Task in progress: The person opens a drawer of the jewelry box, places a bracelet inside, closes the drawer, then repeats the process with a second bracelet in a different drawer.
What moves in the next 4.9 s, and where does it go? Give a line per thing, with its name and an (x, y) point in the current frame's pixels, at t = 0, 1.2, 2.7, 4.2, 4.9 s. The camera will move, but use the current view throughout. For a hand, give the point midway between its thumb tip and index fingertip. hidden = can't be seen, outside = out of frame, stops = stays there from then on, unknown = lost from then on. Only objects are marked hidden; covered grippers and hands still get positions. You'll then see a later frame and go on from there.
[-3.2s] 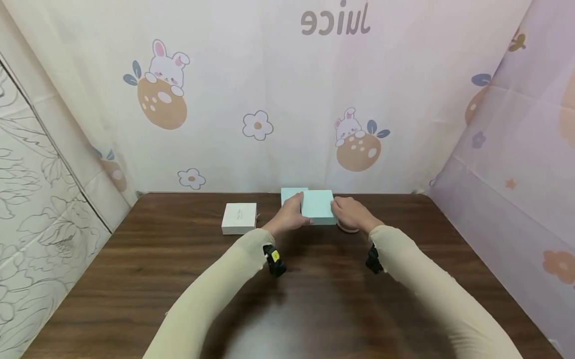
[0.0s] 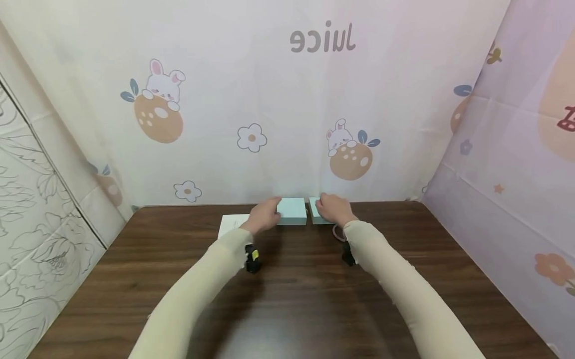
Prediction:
white jewelry box with sliding drawer: (233, 226) (235, 229) (251, 231) (273, 266) (274, 266)
left hand: (289, 206) (234, 231) (252, 233) (273, 270) (277, 262)
right hand: (330, 205) (260, 231) (274, 239) (300, 277) (309, 268)

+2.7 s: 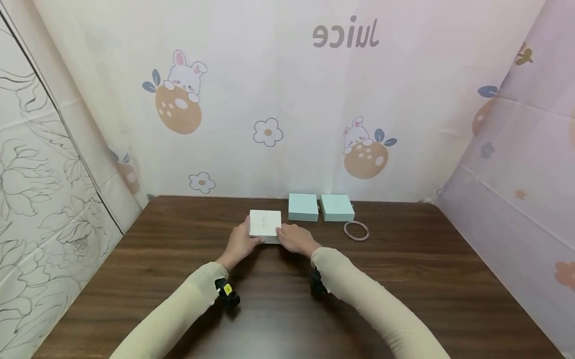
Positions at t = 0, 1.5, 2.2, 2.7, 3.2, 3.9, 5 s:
white jewelry box with sliding drawer: (265, 225) (287, 260) stops
left hand: (265, 227) (286, 264) (291, 256) stops
right hand: (287, 234) (313, 272) (321, 264) (318, 263) (314, 261) (317, 262) (321, 263)

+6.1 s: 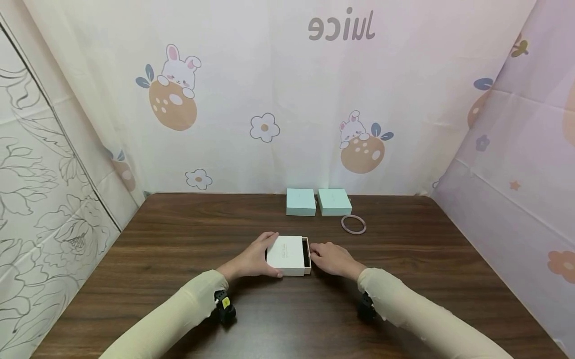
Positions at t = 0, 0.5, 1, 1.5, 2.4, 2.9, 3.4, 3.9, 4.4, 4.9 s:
right hand: (323, 259) (324, 258) (326, 258) (327, 258) (334, 260) (335, 259) (339, 258) (342, 259) stops

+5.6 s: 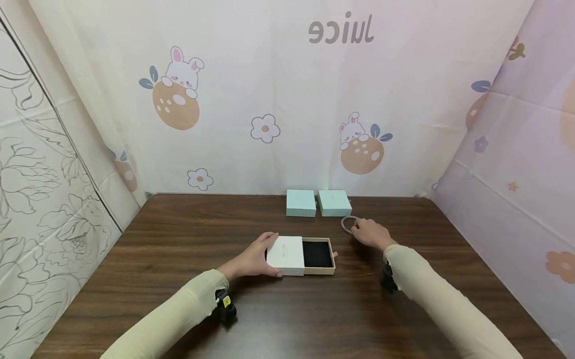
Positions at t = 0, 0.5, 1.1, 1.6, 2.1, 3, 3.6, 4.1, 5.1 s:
pale pink bangle bracelet: (352, 225) (352, 225) (354, 225) (354, 226) (354, 226) (346, 227) (337, 237) (330, 242) (319, 249)
right hand: (365, 232) (377, 219) (375, 228) (375, 231) (376, 234) (369, 231) (360, 237) (353, 242) (342, 248)

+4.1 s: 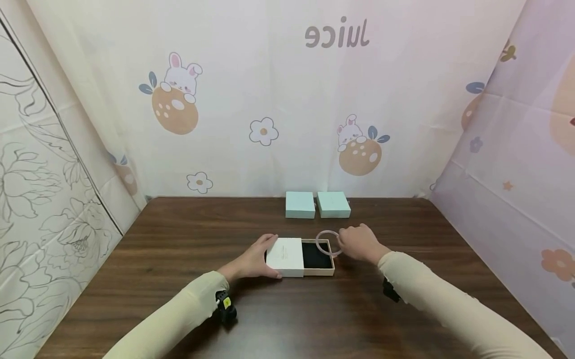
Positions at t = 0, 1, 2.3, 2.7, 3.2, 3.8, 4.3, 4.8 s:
pale pink bangle bracelet: (329, 243) (318, 250) (315, 253) (314, 253) (311, 255) stops
right hand: (352, 242) (341, 249) (338, 249) (337, 250) (335, 252) (339, 247) (343, 256) (341, 258)

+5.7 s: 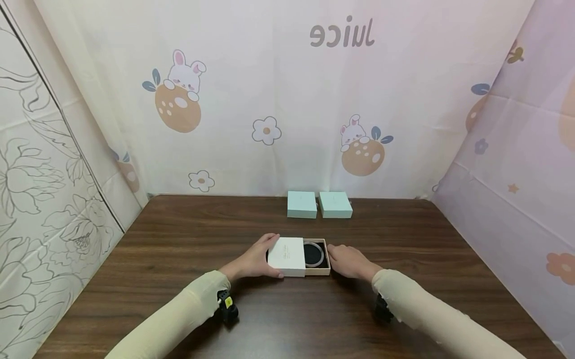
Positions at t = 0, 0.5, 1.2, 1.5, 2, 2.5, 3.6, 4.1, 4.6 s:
right hand: (337, 259) (332, 260) (326, 260) (324, 260) (321, 259) (317, 259) (315, 258) (313, 260) (309, 258)

